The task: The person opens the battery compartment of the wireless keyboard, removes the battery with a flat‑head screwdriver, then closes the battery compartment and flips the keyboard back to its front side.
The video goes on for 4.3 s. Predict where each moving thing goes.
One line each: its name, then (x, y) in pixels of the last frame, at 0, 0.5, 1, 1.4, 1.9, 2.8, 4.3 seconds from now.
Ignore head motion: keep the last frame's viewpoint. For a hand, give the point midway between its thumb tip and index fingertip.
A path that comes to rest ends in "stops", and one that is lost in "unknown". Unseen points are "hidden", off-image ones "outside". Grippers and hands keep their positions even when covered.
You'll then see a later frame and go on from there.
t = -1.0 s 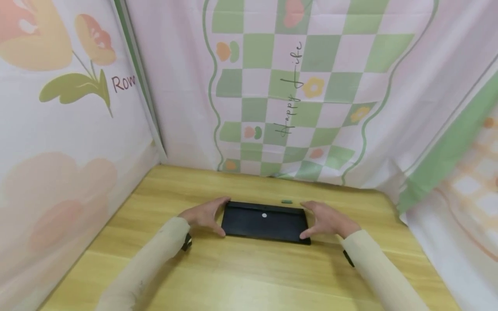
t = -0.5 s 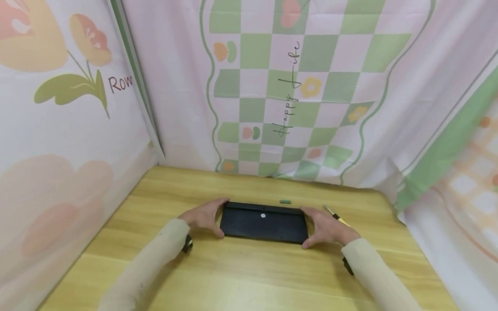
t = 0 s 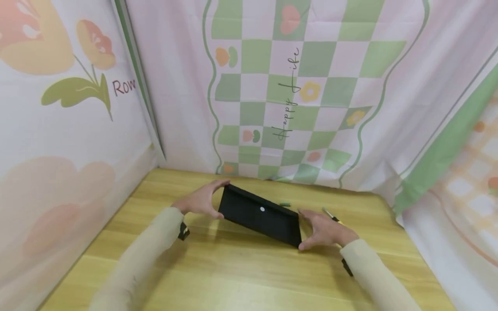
black wireless keyboard: (260, 215) (249, 197) (257, 195) (260, 194) (267, 195) (301, 220) hidden
left hand: (238, 198) (247, 166) (273, 159) (276, 163) (275, 178) (264, 224) unknown
right hand: (309, 227) (316, 215) (304, 176) (282, 161) (286, 165) (354, 215) unknown

